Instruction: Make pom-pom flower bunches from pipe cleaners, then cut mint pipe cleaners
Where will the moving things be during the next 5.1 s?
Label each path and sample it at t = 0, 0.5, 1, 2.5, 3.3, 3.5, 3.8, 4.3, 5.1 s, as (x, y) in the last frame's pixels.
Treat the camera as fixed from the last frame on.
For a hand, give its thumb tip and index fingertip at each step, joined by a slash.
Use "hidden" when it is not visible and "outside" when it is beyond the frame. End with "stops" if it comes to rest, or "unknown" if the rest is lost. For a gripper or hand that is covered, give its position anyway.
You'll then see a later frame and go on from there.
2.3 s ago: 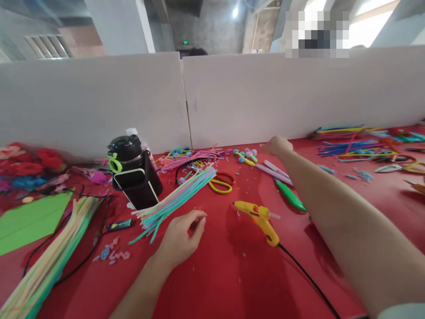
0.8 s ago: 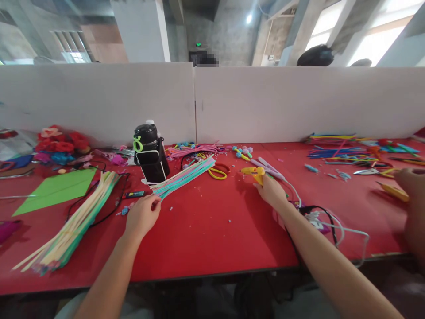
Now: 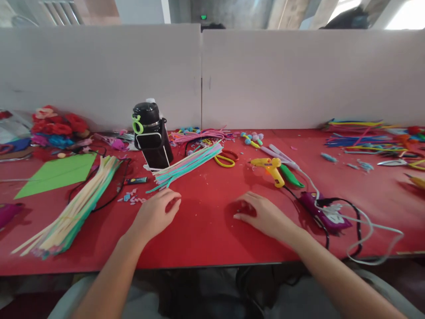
left hand: (177, 198)/(180, 197) (162, 189)/(160, 183) (157, 186)/(166, 177) (187, 182)/(189, 179) (187, 165)/(188, 160) (187, 166)/(188, 163) (186, 167)/(188, 165) (191, 168)/(189, 171) (185, 164)/(187, 163)
right hand: (239, 213)/(239, 206) (233, 204)/(224, 200) (242, 208)/(236, 206) (216, 185)/(219, 195) (215, 169)/(211, 168) (212, 168)/(210, 171) (213, 163)/(211, 166) (202, 169)/(197, 159) (202, 170)/(197, 167)

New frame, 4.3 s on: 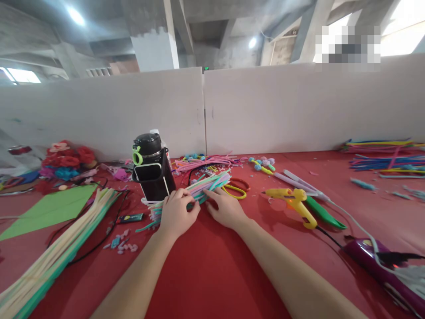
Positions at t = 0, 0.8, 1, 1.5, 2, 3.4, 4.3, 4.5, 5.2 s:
left hand: (195, 202)/(194, 207) (189, 197)/(192, 196) (186, 196)/(190, 193) (186, 196)/(190, 195) (185, 192)/(188, 191) (190, 194)/(193, 191) (190, 193)/(192, 195) (198, 197)/(197, 203) (200, 200)/(202, 208)
right hand: (209, 204)/(203, 191) (209, 205)/(203, 201) (209, 205)/(204, 202) (209, 205)/(204, 202) (210, 204)/(205, 201) (207, 205)/(204, 198) (207, 207)/(206, 203) (208, 206)/(204, 201) (213, 202)/(208, 197)

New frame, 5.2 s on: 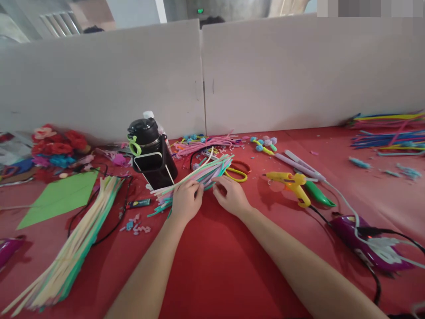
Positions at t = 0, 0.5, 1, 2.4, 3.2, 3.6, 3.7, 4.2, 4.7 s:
bundle of pastel pipe cleaners: (195, 180) (194, 183) (203, 190) (213, 209) (211, 208) (212, 206) (212, 206) (210, 208) (208, 206)
left hand: (201, 185)/(203, 191) (205, 190)/(203, 182) (209, 194)/(212, 189) (214, 203)/(213, 208) (216, 213)/(212, 202) (219, 209)/(209, 198) (218, 205)/(209, 198) (218, 204)/(209, 195) (215, 201)/(204, 189)
right hand: (214, 186)/(209, 181) (218, 186)/(212, 183) (216, 181)/(217, 189) (225, 186)/(229, 190) (224, 191)/(230, 193) (222, 191)/(224, 190) (223, 192)/(225, 189) (221, 187)/(224, 187) (223, 187)/(222, 186)

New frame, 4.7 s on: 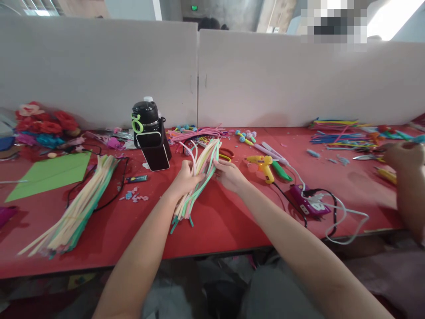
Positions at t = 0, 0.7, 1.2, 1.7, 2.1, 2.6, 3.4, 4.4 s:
bundle of pastel pipe cleaners: (199, 178) (198, 180) (197, 178) (196, 178) (192, 178) (197, 176) (189, 172) hidden
small bunch of mint pipe cleaners: hidden hidden hidden (206, 179) (250, 153) (226, 170) (251, 159) (253, 169)
single teal pipe cleaner: hidden hidden hidden hidden hidden hidden (229, 166) (246, 192)
left hand: (205, 174)/(196, 166) (207, 177)/(197, 167) (204, 176)/(195, 166) (200, 177)/(192, 167) (200, 172)/(189, 163) (211, 176)/(206, 163) (201, 169)/(196, 160) unknown
right hand: (211, 162)/(210, 162) (213, 168)/(215, 166) (208, 161)/(212, 166) (216, 149)/(219, 155) (237, 135)/(240, 145) (212, 162)/(216, 167) (241, 146)/(247, 152) (246, 161)/(248, 166)

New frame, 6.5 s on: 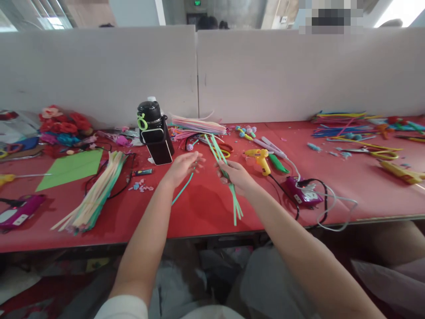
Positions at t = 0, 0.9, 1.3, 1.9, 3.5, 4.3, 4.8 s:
small bunch of mint pipe cleaners: (228, 177) (224, 195) (222, 196) (220, 195) (208, 194) stops
single teal pipe cleaner: (186, 183) (196, 164) hidden hidden hidden hidden hidden
left hand: (200, 153)/(201, 157) (233, 166)/(231, 169) (230, 164)/(228, 166) (226, 160)/(223, 161) (210, 161)/(207, 152) (222, 163)/(222, 167) (223, 163)/(223, 167)
right hand: (214, 160)/(216, 168) (224, 155)/(223, 161) (223, 159)/(222, 160) (220, 161)/(220, 161) (223, 160)/(223, 161) (221, 163)/(221, 164) (222, 163)/(222, 164)

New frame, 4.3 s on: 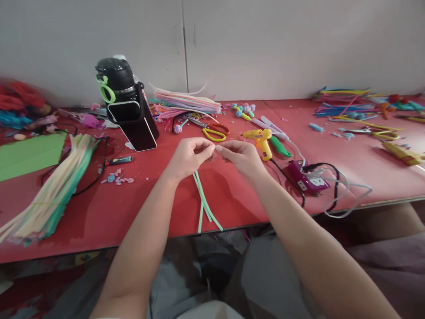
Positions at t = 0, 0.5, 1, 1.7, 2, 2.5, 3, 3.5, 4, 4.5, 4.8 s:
left hand: (216, 147)/(217, 153) (218, 147)/(218, 152) (216, 147)/(217, 150) (218, 148)/(218, 151) (215, 148)/(217, 152) (209, 135)/(215, 141) (221, 145)/(222, 150) (182, 120)/(196, 132) (197, 144)/(194, 144) (208, 144)/(207, 143) (223, 146)/(221, 145)
right hand: (215, 147)/(215, 149) (216, 147)/(216, 149) (217, 147)/(216, 149) (217, 148)/(217, 150) (216, 148)/(217, 152) (230, 136)/(225, 139) (221, 140)/(222, 146) (245, 129)/(234, 132) (245, 136)/(245, 145) (241, 131)/(238, 144) (227, 135)/(227, 145)

